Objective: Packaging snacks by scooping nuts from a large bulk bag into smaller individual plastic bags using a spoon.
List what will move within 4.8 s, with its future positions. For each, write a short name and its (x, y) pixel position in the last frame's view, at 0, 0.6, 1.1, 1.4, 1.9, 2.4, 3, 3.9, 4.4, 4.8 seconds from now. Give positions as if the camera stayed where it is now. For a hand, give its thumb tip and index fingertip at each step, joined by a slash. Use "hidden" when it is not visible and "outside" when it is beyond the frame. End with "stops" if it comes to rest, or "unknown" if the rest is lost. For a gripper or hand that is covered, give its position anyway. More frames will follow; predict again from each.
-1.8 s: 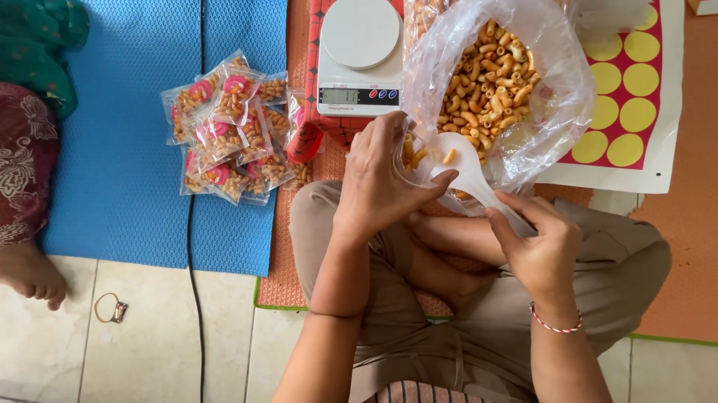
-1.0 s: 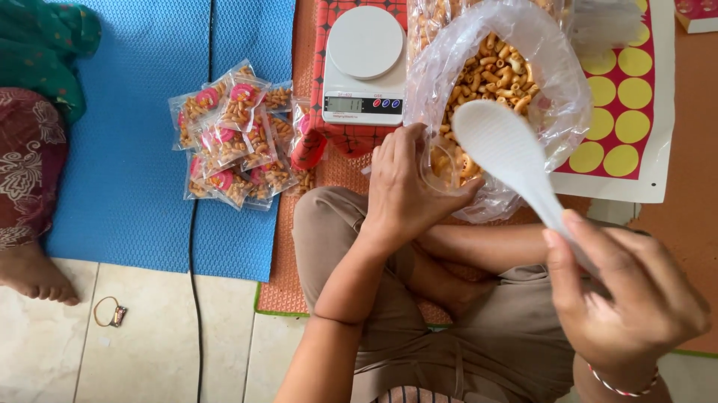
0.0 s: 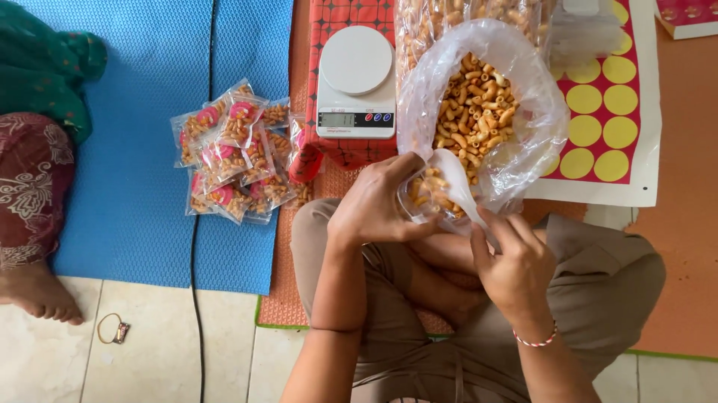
white plastic spoon: (460, 190) (460, 192) (480, 192) (523, 196) (517, 194) (456, 187) (469, 192) (510, 188) (507, 191) (461, 172)
small clear bag with pink sticker: (422, 193) (404, 180) (415, 183) (437, 186) (443, 188) (395, 182) (397, 171) (425, 176) (428, 177) (417, 183)
left hand: (438, 226)/(426, 175) (436, 196)/(408, 147) (438, 206)/(414, 149) (450, 202)/(423, 155) (482, 218)/(423, 152) (446, 208)/(409, 150) (433, 190)/(390, 144) (455, 189)/(404, 139) (459, 184)/(408, 140) (458, 203)/(406, 148)
right hand: (474, 226)/(478, 211) (476, 225)/(479, 209) (495, 226)/(504, 210) (543, 242)/(561, 217) (545, 251)/(560, 232) (474, 226)/(473, 203) (496, 234)/(498, 207) (542, 238)/(551, 201) (549, 252)/(552, 223) (469, 217)/(476, 184)

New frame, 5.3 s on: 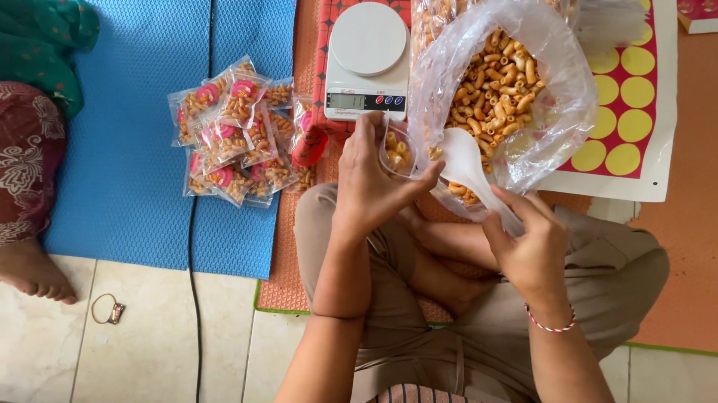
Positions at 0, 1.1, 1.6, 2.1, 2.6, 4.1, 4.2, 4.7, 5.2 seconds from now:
white plastic spoon: (473, 177) (522, 177) (463, 136) (477, 128) stops
small clear bag with pink sticker: (398, 153) (453, 160) (450, 164) (449, 173) (450, 167) (488, 177) (489, 183) (485, 175) (486, 189)
left hand: (442, 168)/(390, 120) (482, 180)/(424, 124) (477, 192)/(430, 136) (476, 195)/(432, 138) (480, 191)/(428, 136) (521, 223)/(482, 128) (520, 232)/(494, 131) (511, 200)/(496, 163) (512, 208)/(494, 182)
right hand: (488, 213)/(489, 189) (566, 239)/(566, 205) (476, 189)/(471, 153) (458, 163)/(451, 156) (495, 139)/(486, 127) (495, 195)/(490, 175) (514, 199)/(505, 186) (518, 171)/(528, 162) (518, 185)/(523, 171)

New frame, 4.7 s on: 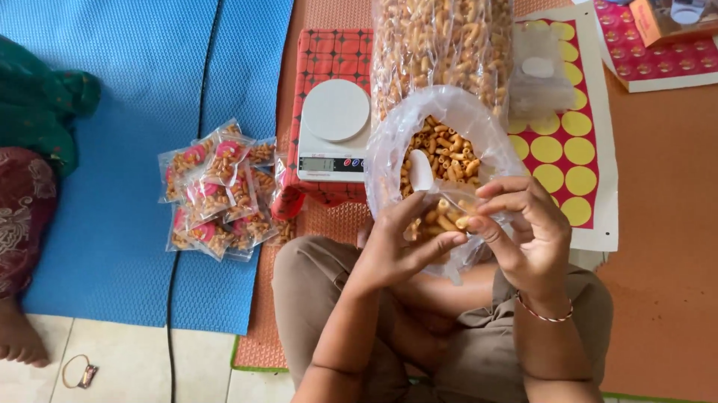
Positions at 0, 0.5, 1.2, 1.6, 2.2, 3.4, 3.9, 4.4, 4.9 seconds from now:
small clear bag with pink sticker: (442, 222) (445, 234) (444, 247) (444, 244) (449, 245) (449, 255) (441, 252) (444, 253) (442, 268)
left hand: (465, 243)/(450, 211) (465, 251)/(450, 228) (459, 264)/(446, 244) (462, 258)/(453, 232) (456, 240)/(459, 228) (451, 258)/(450, 243) (448, 235)/(447, 227) (448, 231)/(450, 226) (453, 243)/(455, 239)
right hand: (469, 218)/(478, 210) (472, 229)/(476, 217) (466, 245)/(459, 239) (468, 239)/(474, 232) (476, 239)/(487, 232) (471, 259)/(477, 253) (468, 247)/(469, 241) (475, 235)/(486, 202) (462, 238)/(465, 238)

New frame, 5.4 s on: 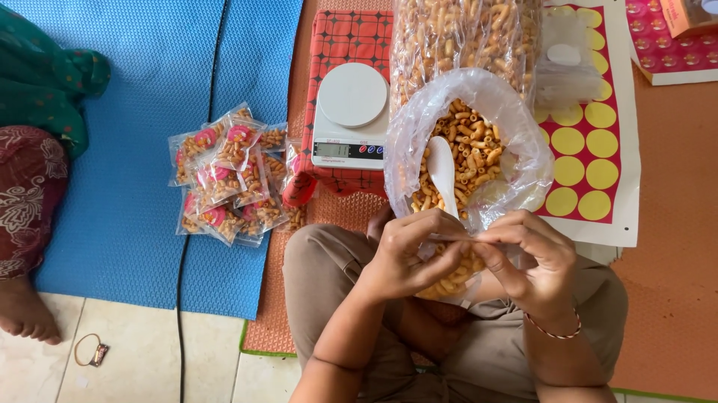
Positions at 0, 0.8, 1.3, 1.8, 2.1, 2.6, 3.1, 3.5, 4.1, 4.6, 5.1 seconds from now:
small clear bag with pink sticker: (454, 266) (457, 266) (474, 240) (485, 252) (472, 263) (472, 217) (332, 79) (347, 98) (347, 100) (347, 100) (349, 89)
left hand: (463, 243)/(464, 241) (464, 251)/(464, 246) (484, 267)/(436, 203) (501, 310)/(471, 215) (461, 316)/(490, 233) (479, 257)/(465, 220) (336, 90)/(309, 83) (348, 96)/(310, 87) (314, 156)/(306, 144) (341, 79)/(313, 67) (376, 111)/(321, 79)
right hand: (476, 241)/(478, 241) (479, 247)/(483, 243) (539, 241)/(550, 238) (542, 256)/(551, 249) (522, 280)/(527, 195) (484, 232)/(495, 197) (513, 224)/(528, 179) (532, 215)/(546, 177) (598, 210)/(605, 193) (583, 148)/(595, 129) (571, 92)/(574, 32)

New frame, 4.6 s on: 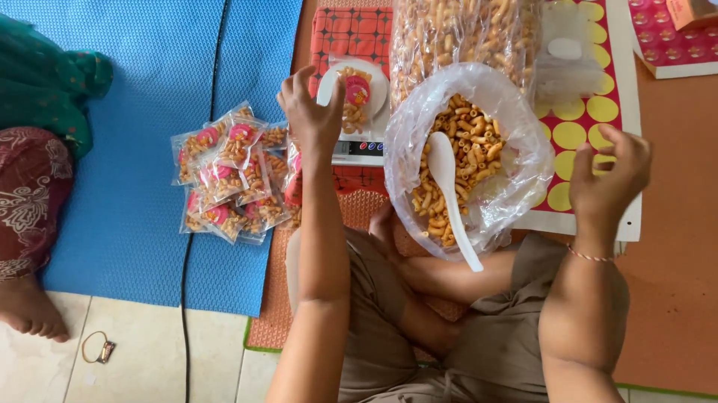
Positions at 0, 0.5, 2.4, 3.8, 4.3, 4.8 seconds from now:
small clear bag with pink sticker: (353, 97) (351, 90) (259, 231) stops
small clear bag with pink sticker: hidden hidden (484, 252) (442, 325) (350, 257) (359, 226)
left hand: (344, 80)/(316, 69) (379, 112)/(324, 80) outside (464, 356)/(492, 252) (463, 270)/(440, 198) (414, 230)/(380, 194)
right hand: (588, 146)/(600, 127) (575, 90)/(578, 29) (532, 255)/(530, 232) (500, 323)/(502, 328) (427, 301)/(438, 292) (452, 223)/(456, 188)

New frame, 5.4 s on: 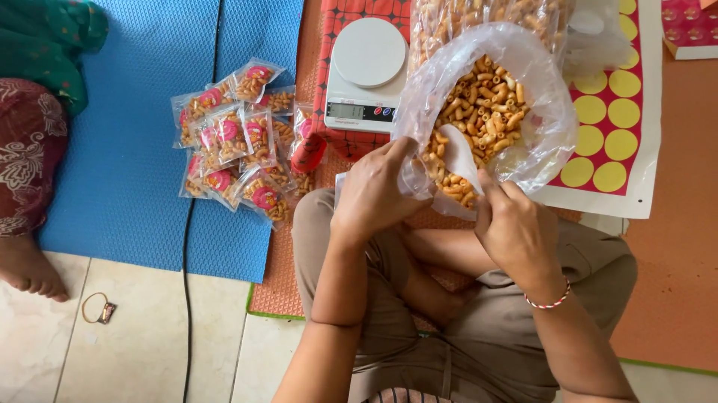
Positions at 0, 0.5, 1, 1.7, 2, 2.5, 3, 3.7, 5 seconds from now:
white plastic spoon: (466, 168) (488, 178) (544, 173) (506, 180) (536, 174) (490, 183) (487, 190) (546, 187) (519, 236)
small clear bag with pink sticker: (406, 179) (414, 188) (436, 180) (453, 178) (437, 173) (407, 169) (409, 168) (444, 173) (387, 193)
left hand: (432, 202)/(414, 157) (442, 219)/(421, 156) (456, 185)/(433, 145) (479, 194)/(441, 144) (470, 181)/(435, 147) (450, 172)/(413, 131) (454, 185)/(414, 135) (468, 183)/(432, 147) (438, 198)/(410, 165)
right hand: (483, 203)/(480, 173) (496, 209)/(503, 181) (577, 210)/(580, 177) (553, 209)/(544, 173) (579, 216)/(571, 176) (508, 206)/(515, 183) (502, 219)/(508, 197) (570, 230)/(583, 208) (452, 268)/(472, 257)

